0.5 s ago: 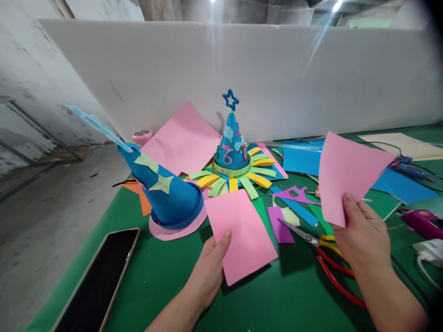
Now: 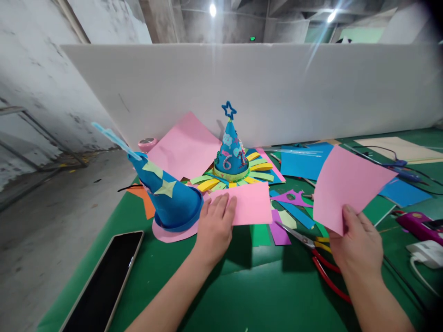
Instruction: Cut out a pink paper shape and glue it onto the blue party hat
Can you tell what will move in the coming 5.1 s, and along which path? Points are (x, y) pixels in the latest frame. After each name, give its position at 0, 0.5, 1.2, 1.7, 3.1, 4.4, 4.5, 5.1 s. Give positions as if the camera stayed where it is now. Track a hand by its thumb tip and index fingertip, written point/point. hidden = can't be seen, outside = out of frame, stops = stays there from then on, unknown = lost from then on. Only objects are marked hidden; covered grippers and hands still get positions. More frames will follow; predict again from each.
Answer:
stacked pink paper rectangles: (240, 204) (242, 227) (229, 219) stops
small pink paper sheet: (345, 186) (338, 196) (283, 222) (223, 241) (207, 244) (209, 240) (211, 245) (224, 268)
left hand: (227, 217)/(236, 200) (233, 240)/(241, 226) (242, 247)/(241, 232) (213, 236)/(216, 226) (218, 255)/(221, 237) (201, 242)/(203, 229) (202, 242)/(195, 226) (211, 252)/(212, 237)
right hand: (344, 207)/(344, 202) (341, 216)/(338, 212) (299, 228)/(293, 219) (261, 228)/(256, 207) (230, 244)/(240, 243) (240, 251)/(235, 246) (245, 253)/(233, 248) (243, 242)/(241, 228)

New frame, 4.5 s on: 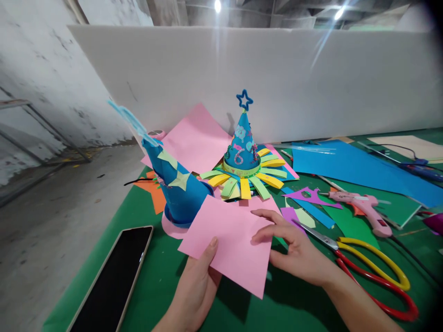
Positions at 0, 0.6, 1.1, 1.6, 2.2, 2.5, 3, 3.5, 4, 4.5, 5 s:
small pink paper sheet: (230, 242) (246, 267) (253, 273) (257, 289) (246, 233) (250, 247) (248, 260) stops
left hand: (220, 238)/(210, 221) (231, 249)/(228, 233) (237, 263)/(241, 243) (234, 264)/(235, 260) (235, 268)/(235, 241) (238, 254)/(238, 241) (244, 256)/(249, 248) (244, 258)/(248, 250) (244, 259)/(248, 250) (244, 258)/(247, 253) (243, 259)/(244, 255)
right hand: (268, 251)/(256, 246) (266, 239)/(262, 224) (263, 245)/(255, 243) (272, 247)/(267, 256) (261, 233)/(252, 229) (257, 245)/(250, 233) (256, 251)/(258, 255) (257, 244)/(266, 257) (257, 246)/(271, 259) stops

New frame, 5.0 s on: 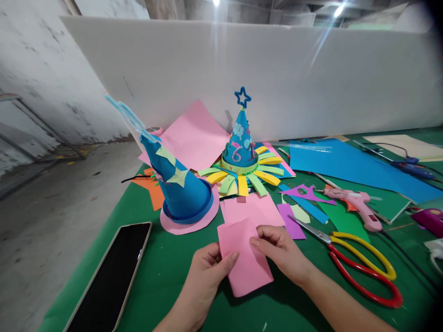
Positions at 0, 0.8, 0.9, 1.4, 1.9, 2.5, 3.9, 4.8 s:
small pink paper sheet: (244, 256) (238, 255) (242, 252) (242, 247) (239, 245) (257, 318) (272, 259) (269, 248)
left hand: (239, 252)/(241, 249) (241, 247)/(243, 243) (235, 245)/(235, 247) (228, 239)/(227, 247) (225, 238)/(224, 247) (248, 284)/(247, 298) (257, 243)/(249, 263) (249, 245)/(243, 258)
right hand: (252, 239)/(269, 251) (248, 243)/(264, 254) (251, 240)/(266, 252) (253, 236)/(266, 250) (256, 231)/(256, 236) (254, 272)/(257, 282) (259, 236)/(267, 243) (254, 231)/(256, 229)

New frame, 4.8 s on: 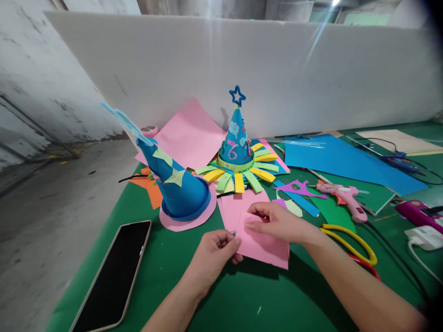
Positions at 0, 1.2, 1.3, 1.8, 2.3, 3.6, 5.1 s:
small pink paper sheet: (262, 242) (253, 262) (254, 262) (253, 259) (254, 257) (245, 248) (243, 246)
left hand: (244, 239)/(239, 251) (243, 238)/(244, 245) (243, 239)/(245, 245) (241, 236)/(247, 244) (237, 234)/(241, 247) (234, 230)/(237, 238) (237, 234)/(242, 231)
right hand: (249, 226)/(251, 224) (239, 234)/(240, 238) (238, 233)/(241, 237) (237, 231)/(241, 235) (246, 213)/(245, 198) (243, 232)/(243, 232) (241, 236)/(241, 240)

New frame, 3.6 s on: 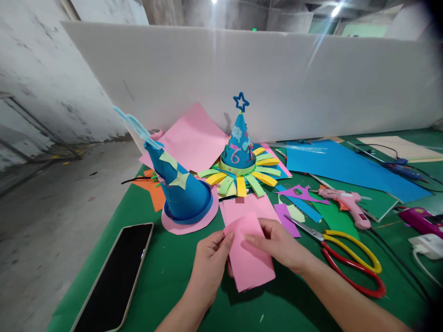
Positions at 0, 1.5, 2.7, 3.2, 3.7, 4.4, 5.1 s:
small pink paper sheet: (248, 253) (247, 251) (255, 260) (258, 293) (266, 295) (230, 298) (263, 284)
left hand: (237, 234)/(240, 242) (241, 238)/(245, 235) (236, 242)/(227, 219) (251, 264)/(250, 283) (230, 254)/(228, 263) (235, 262)/(220, 278) (217, 259)/(220, 272)
right hand: (247, 236)/(246, 236) (245, 240)/(244, 244) (257, 237)/(264, 246) (261, 266)/(259, 273) (266, 264)/(270, 272) (276, 246)/(274, 251) (270, 263)/(275, 276)

